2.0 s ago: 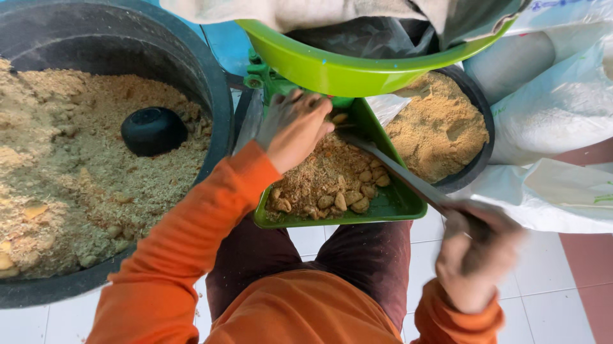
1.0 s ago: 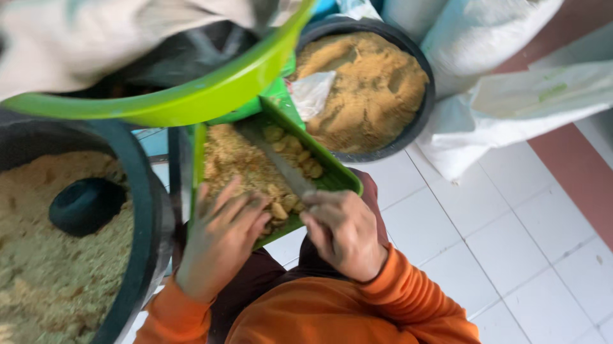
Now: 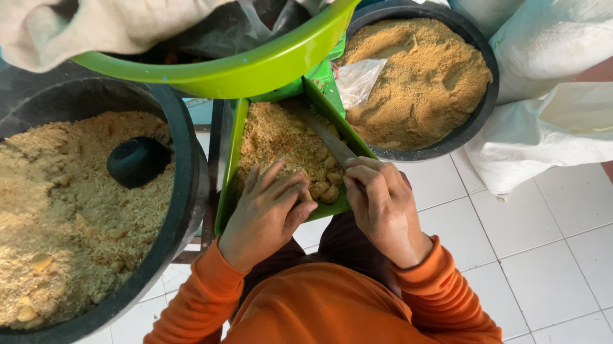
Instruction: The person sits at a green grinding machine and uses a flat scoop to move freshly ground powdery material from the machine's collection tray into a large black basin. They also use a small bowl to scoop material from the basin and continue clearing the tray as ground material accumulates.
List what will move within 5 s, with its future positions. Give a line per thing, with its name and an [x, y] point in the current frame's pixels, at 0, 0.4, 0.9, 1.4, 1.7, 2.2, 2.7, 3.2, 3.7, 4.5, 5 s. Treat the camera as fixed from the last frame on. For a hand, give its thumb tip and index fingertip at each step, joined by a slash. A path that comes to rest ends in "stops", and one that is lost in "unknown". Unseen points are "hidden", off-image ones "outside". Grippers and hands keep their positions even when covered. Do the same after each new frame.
long flat wooden spatula: [333, 143] [335, 147] [335, 149] [319, 138] [328, 144] [432, 169] [446, 106] [400, 84] [376, 79] [366, 89] [417, 103]
clear plastic bag sleeve: [357, 81] [357, 81] [357, 81] [357, 81] [357, 81] [357, 81] [369, 80] [364, 83] [353, 92] [346, 99] [355, 90]
left hand: [313, 209]/[304, 190] [315, 212]/[304, 194] [319, 216]/[306, 188] [319, 215]/[305, 187] [319, 218]/[308, 190] [323, 141]/[328, 127] [370, 78]/[375, 77] [378, 74]/[386, 63] [356, 82]/[378, 81] [361, 83]/[376, 84] [357, 100]/[355, 104]
right hand: [354, 187]/[365, 180] [355, 179]/[371, 170] [350, 181]/[359, 174] [331, 168]/[330, 158] [335, 173]/[334, 159] [503, 195]/[533, 199] [482, 108]/[485, 111] [421, 67]/[417, 71] [368, 71]/[364, 76] [364, 77]/[362, 84] [442, 99]/[441, 103]

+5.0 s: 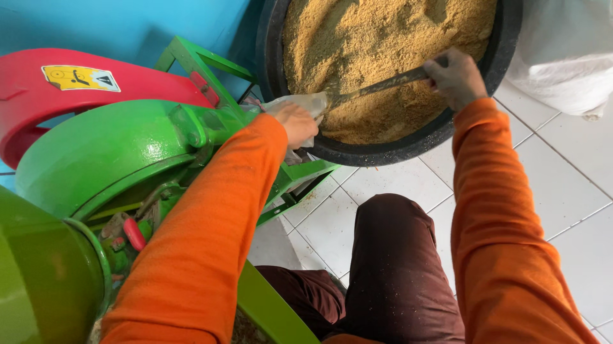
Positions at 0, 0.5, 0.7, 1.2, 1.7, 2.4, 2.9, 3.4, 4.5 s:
long flat wooden spatula: [388, 83] [374, 96] [343, 105] [326, 107] [339, 95] [373, 135] [357, 147] [351, 142] [358, 148]
clear plastic bag sleeve: [302, 110] [300, 107] [299, 103] [300, 104] [306, 99] [319, 112] [308, 114] [295, 114] [295, 114]
left hand: [305, 133]/[307, 134] [302, 140]/[303, 139] [307, 127]/[312, 124] [307, 121]/[305, 122] [307, 125]/[312, 119] [324, 125]/[333, 101] [303, 144]/[305, 119] [301, 167]/[306, 133] [281, 268]/[275, 217]
right hand: [421, 61]/[423, 64] [402, 74]/[404, 77] [360, 88]/[358, 95] [325, 84]/[326, 89] [350, 75]/[349, 79] [397, 139]/[400, 128] [376, 155]/[375, 145] [366, 152]/[365, 143] [367, 169]/[371, 174]

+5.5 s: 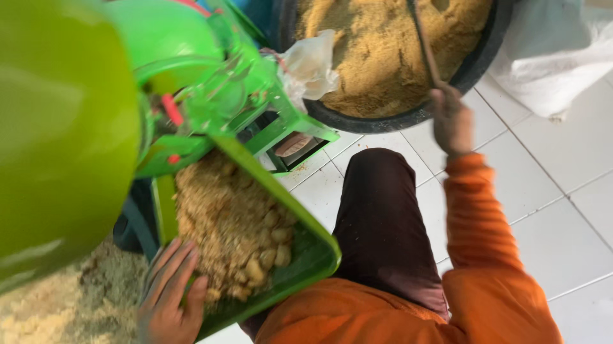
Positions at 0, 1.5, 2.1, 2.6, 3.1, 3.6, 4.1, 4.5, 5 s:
long flat wooden spatula: [425, 48] [222, 216] [216, 305] [235, 215] [286, 260] [262, 303] [237, 274] [236, 260] [242, 266]
left hand: [204, 273]/[197, 249] [223, 269]/[205, 239] [223, 236]/[213, 208] [222, 195]/[218, 189] [220, 180]/[211, 191] [228, 192]/[228, 190] [222, 200]/[221, 192] stops
right hand: [434, 90]/[436, 80] [255, 239]/[252, 233] outside [274, 245]/[267, 235] [359, 327]/[359, 317] outside [286, 308]/[281, 312] [285, 301]/[285, 303] [278, 296]/[278, 296]

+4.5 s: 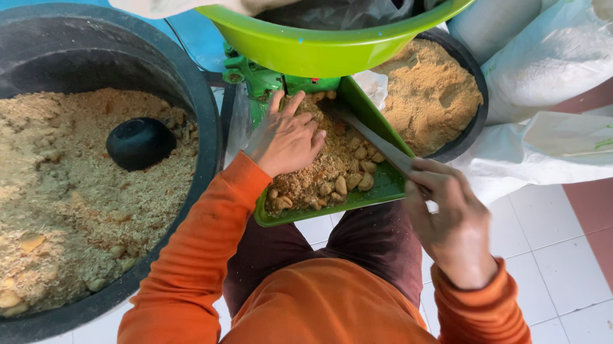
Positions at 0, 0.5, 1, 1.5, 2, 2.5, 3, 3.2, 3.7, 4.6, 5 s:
long flat wooden spatula: [388, 150] [390, 155] [357, 134] [425, 178] [402, 157] [356, 134] [459, 194] [449, 191] [409, 166] [391, 156] [365, 135]
left hand: [321, 133]/[306, 133] [323, 134]/[308, 133] [321, 136]/[305, 138] [322, 131]/[302, 136] [316, 142]/[308, 137] [315, 143]/[308, 138] [325, 166]/[330, 154] [325, 165]/[329, 151] [320, 158]/[325, 145] [317, 158]/[321, 145] [317, 158]/[320, 145]
right hand: [413, 188]/[427, 182] [408, 184]/[421, 177] [367, 164]/[368, 151] [470, 224]/[474, 207] [422, 185]/[424, 171] [372, 166]/[371, 157] [512, 247]/[505, 227] [500, 238]/[497, 217] [430, 197]/[431, 175] [412, 191]/[414, 175] [378, 167]/[378, 154]

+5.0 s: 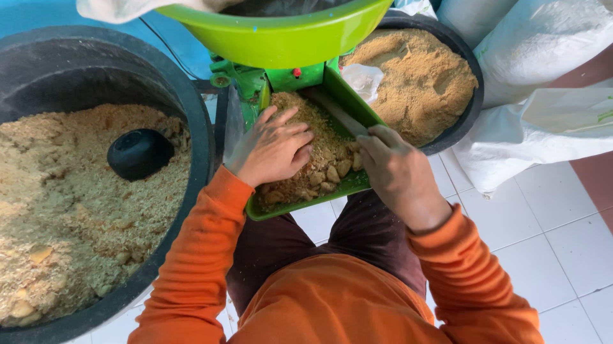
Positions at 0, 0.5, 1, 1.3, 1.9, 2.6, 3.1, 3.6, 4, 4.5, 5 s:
long flat wooden spatula: [349, 122] [380, 133] [376, 143] [344, 124] [421, 134] [377, 141] [359, 136] [363, 141] [366, 137] [339, 117] [410, 169]
left hand: [307, 151]/[309, 137] [309, 151]/[311, 139] [309, 151]/[308, 142] [306, 146]/[304, 138] [338, 178]/[356, 171] [307, 163]/[306, 137] [313, 164]/[307, 136] [311, 164]/[305, 139] [311, 164]/[305, 139] stops
right hand: [365, 152]/[364, 140] [419, 171]/[417, 152] [414, 179]/[411, 165] [364, 155]/[363, 143] [480, 182]/[480, 165] [407, 178]/[407, 160] [377, 169]/[376, 151] [379, 170]/[376, 152] [388, 173]/[386, 157] [353, 145]/[349, 133] [455, 209]/[449, 185]

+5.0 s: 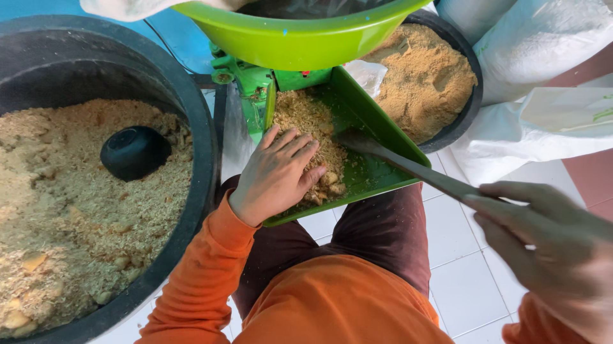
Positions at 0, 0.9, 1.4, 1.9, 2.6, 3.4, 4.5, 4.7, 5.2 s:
long flat wooden spatula: [426, 175] [347, 122] [405, 152] [342, 118] [374, 131] [457, 159] [379, 130] [371, 133] [428, 168]
left hand: [322, 169]/[313, 145] [317, 169]/[311, 145] [320, 168]/[313, 145] [319, 169]/[314, 145] [318, 170]/[313, 146] [315, 181]/[332, 173] [280, 200]/[277, 198] [280, 192]/[279, 191] [309, 116]/[302, 107]
right hand: [474, 217]/[468, 192] [360, 151]/[356, 137] [435, 188]/[433, 170] [355, 147]/[352, 133] [397, 161]/[393, 148] [530, 199]/[538, 192] [397, 165]/[408, 159] [383, 161]/[392, 155] [461, 207]/[471, 196]

